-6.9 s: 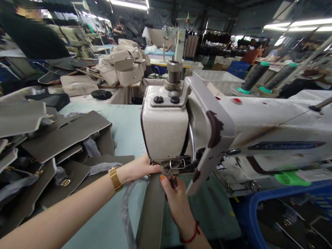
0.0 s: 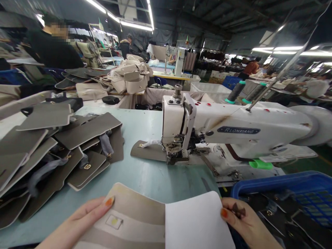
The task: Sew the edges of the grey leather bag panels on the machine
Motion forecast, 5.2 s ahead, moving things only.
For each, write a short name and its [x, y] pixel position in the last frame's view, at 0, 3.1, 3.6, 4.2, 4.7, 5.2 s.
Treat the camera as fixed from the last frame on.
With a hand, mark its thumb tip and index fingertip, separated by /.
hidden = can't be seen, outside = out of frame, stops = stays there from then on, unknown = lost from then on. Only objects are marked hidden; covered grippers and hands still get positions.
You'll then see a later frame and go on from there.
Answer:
grey leather bag panel with wrapped handle: [165, 220] [135, 221] [149, 202] [146, 170] [157, 157] [158, 159]
small dark thread snips: [238, 210] [173, 206] [178, 222] [172, 201] [176, 167] [177, 166]
left hand: [119, 200]/[122, 206] [114, 220]/[119, 216] unknown
right hand: [218, 205]/[216, 219] [160, 203]/[159, 207] [163, 220]/[161, 225] [160, 194]/[157, 210] [167, 160]/[163, 172] [168, 160]/[163, 170]

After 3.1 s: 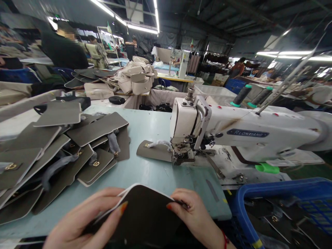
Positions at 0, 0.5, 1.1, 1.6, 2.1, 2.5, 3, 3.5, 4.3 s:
grey leather bag panel with wrapped handle: [145, 218] [155, 201] [152, 170] [163, 157] [165, 159] [165, 159] [165, 158] [165, 155] [160, 151]
small dark thread snips: [183, 205] [184, 221] [180, 200] [183, 168] [184, 166] [183, 166] [183, 165] [184, 167] [183, 172]
right hand: [170, 201]/[168, 205] [171, 218]/[168, 225] [168, 193]/[164, 209] [174, 160]/[170, 172] [175, 160]/[170, 170] [176, 159]/[171, 170] [176, 159]/[169, 169] [176, 161]/[170, 172] [174, 166]/[169, 176]

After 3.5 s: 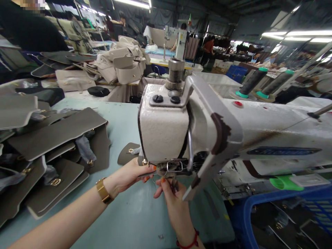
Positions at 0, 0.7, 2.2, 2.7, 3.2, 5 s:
grey leather bag panel with wrapped handle: [129, 154] [129, 154] [138, 160] [125, 129] [103, 78] hidden
grey leather bag panel with wrapped handle: [150, 166] [144, 161] [135, 191] [130, 190] [130, 190] [123, 181]
small dark thread snips: [174, 185] [173, 193] [182, 214] [152, 183] hidden [172, 188]
left hand: [157, 167]/[153, 174] [157, 169]/[154, 172] [147, 150]/[145, 145] unknown
right hand: [164, 177]/[155, 193] [161, 185]/[154, 200] [185, 214]/[178, 207] [150, 187]/[152, 178] [139, 208]/[146, 198] [163, 181]/[160, 195]

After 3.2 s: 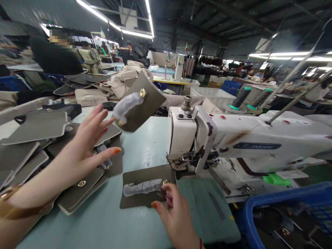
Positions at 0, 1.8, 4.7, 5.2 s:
grey leather bag panel with wrapped handle: [148, 187] [141, 180] [152, 171] [147, 177]
small dark thread snips: hidden [182, 186] [181, 179] [181, 180]
left hand: [114, 147]/[109, 121] [163, 181]/[165, 168] [154, 178]/[154, 173] [167, 175]/[169, 186]
right hand: [157, 200]/[161, 193] [173, 180]/[172, 193] [172, 171]/[174, 190] [172, 172]/[171, 186]

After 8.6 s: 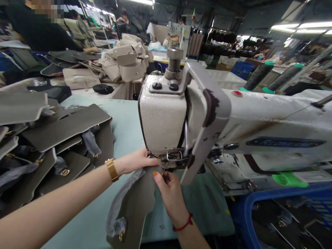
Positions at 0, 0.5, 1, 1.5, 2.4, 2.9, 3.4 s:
grey leather bag panel with wrapped handle: [136, 204] [157, 204] [157, 216] [157, 219] [156, 206] [154, 198] [152, 193]
small dark thread snips: [166, 177] [175, 183] [179, 203] [181, 206] [177, 184] [177, 176] [176, 174]
left hand: [160, 161]/[159, 155] [144, 163]/[147, 153] [160, 186]/[155, 166] [159, 187]/[152, 169] [157, 174]/[161, 159] [160, 175]/[167, 160] [156, 161]/[162, 156]
right hand: [156, 172]/[160, 186] [164, 186]/[169, 192] [165, 199]/[172, 214] [166, 200]/[170, 215] [164, 180]/[164, 190] [165, 170]/[160, 175] [165, 167]/[162, 171]

